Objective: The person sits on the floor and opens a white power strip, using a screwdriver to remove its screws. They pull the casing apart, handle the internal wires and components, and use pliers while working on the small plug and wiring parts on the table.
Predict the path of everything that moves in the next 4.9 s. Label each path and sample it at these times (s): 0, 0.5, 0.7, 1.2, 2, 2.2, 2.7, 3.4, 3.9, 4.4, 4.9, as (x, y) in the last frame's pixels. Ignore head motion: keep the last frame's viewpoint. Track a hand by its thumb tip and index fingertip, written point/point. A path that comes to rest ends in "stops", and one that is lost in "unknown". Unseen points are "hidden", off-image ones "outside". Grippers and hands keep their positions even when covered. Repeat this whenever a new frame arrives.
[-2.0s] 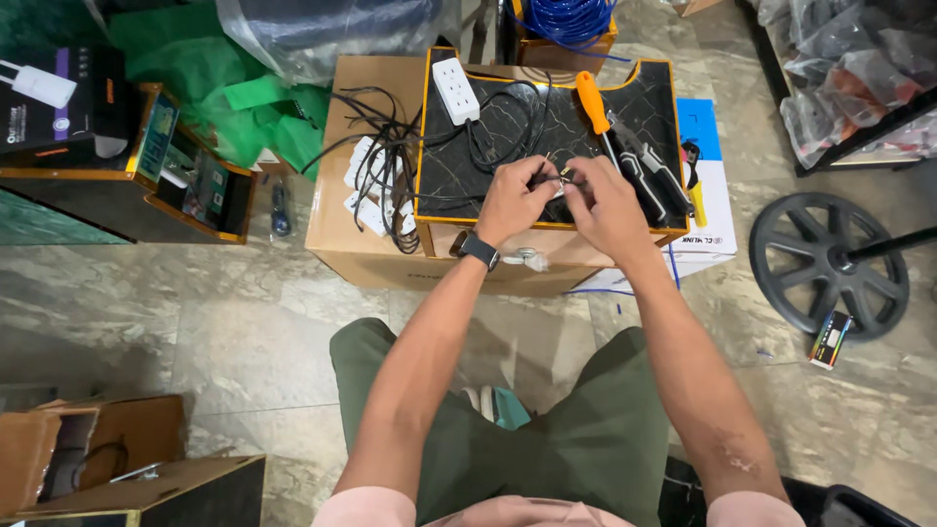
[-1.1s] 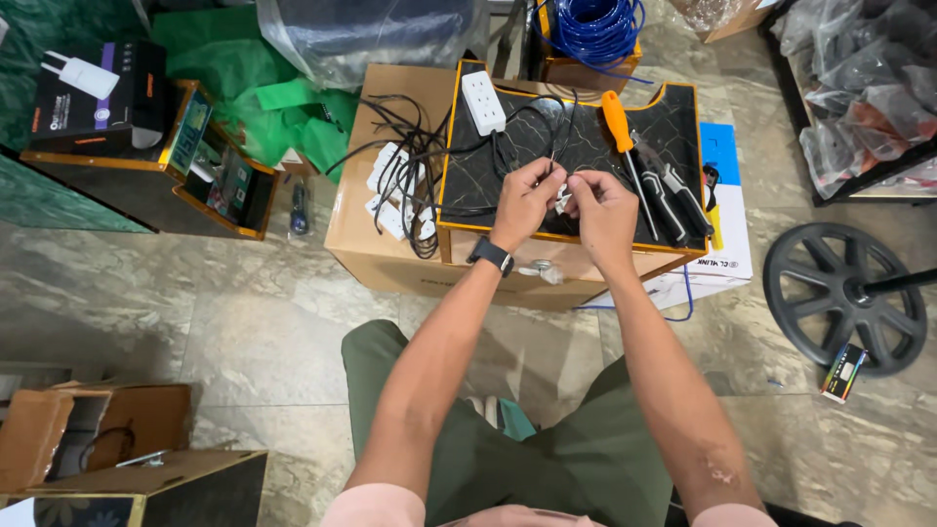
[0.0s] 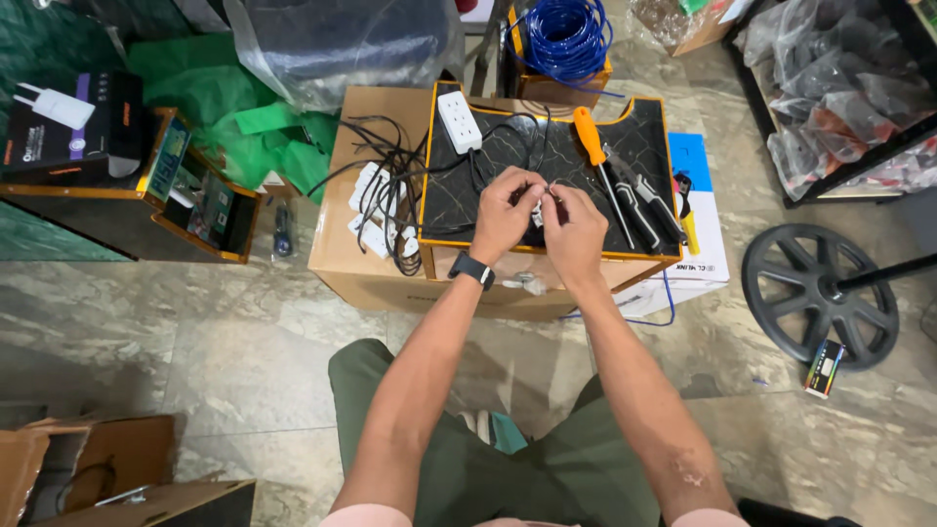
black cord with brass-pronged plug: (542, 196) (548, 202) (543, 200) (550, 203) (551, 202) (546, 197) (557, 202) stops
left hand: (539, 189)/(540, 185) (542, 193)/(543, 187) (540, 192)/(540, 187) (542, 196)/(541, 190) (542, 195)/(533, 195) (539, 192)/(533, 194) (546, 203)/(543, 202) (550, 201)/(557, 191) (557, 204)/(561, 194) stops
right hand: (546, 196)/(552, 186) (557, 197)/(552, 204) (561, 199)/(562, 202) (563, 200)/(554, 211) (564, 205)/(558, 215) (572, 203)/(566, 201) (569, 200)/(572, 205) (589, 209)/(584, 202) (588, 194)/(585, 191) (578, 205)/(577, 200) (578, 205)/(578, 200)

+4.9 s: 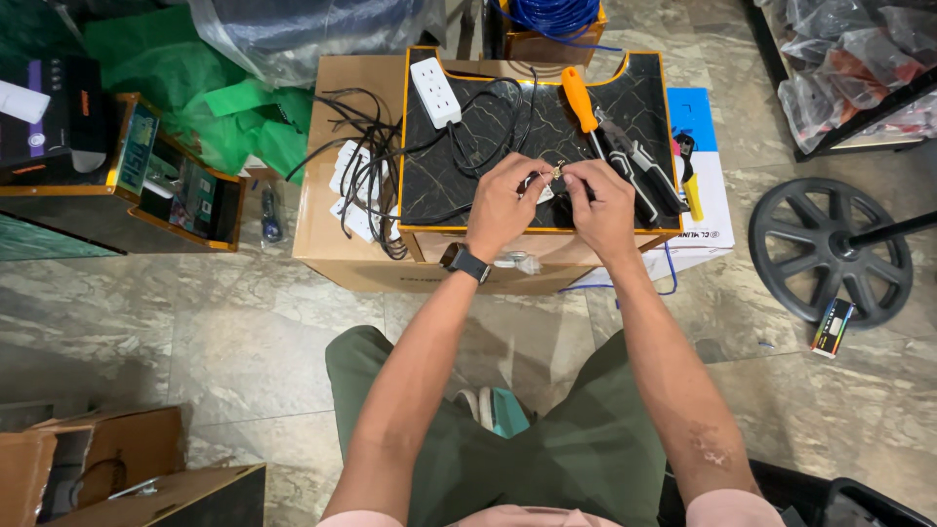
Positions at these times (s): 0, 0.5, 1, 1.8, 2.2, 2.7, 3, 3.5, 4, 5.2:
orange-handled screwdriver: (589, 124) (589, 124) (589, 124) (589, 124) (589, 124) (589, 124) (583, 115) (630, 62) (617, 77) (595, 77)
right hand: (569, 175)/(568, 170) (566, 179)/(563, 173) (555, 187)/(559, 167) (564, 184)/(566, 179) (563, 182)/(563, 179) (604, 122)/(610, 118) (565, 127)/(592, 110) (621, 72)/(638, 30) (605, 80)/(632, 41) (549, 115)/(566, 114)

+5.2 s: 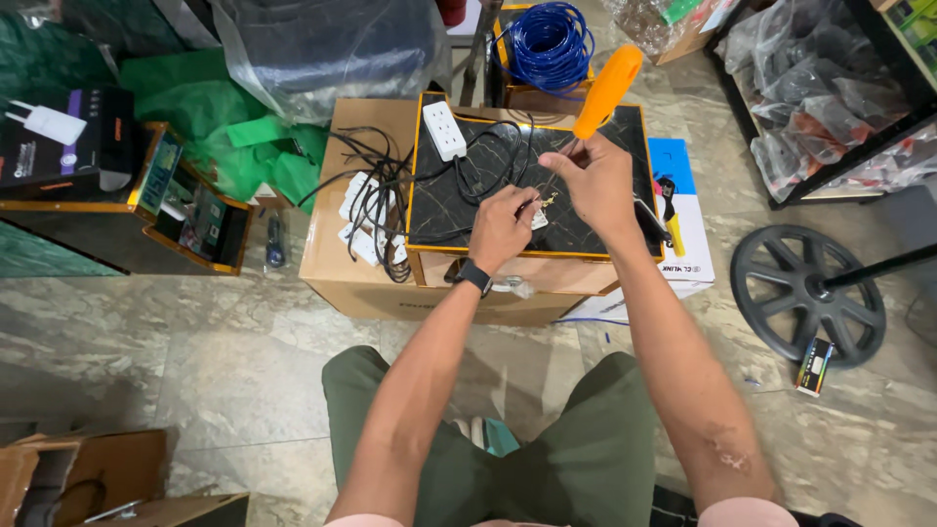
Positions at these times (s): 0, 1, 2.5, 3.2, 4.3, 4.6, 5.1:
orange-handled screwdriver: (586, 126) (582, 133) (579, 125) (654, 122) (575, 178) stops
right hand: (545, 157)/(560, 157) (552, 152)/(566, 152) (586, 104)/(621, 54) (653, 84)/(705, 37) (552, 203)/(548, 200) (565, 183)/(567, 176) (563, 190)/(566, 181)

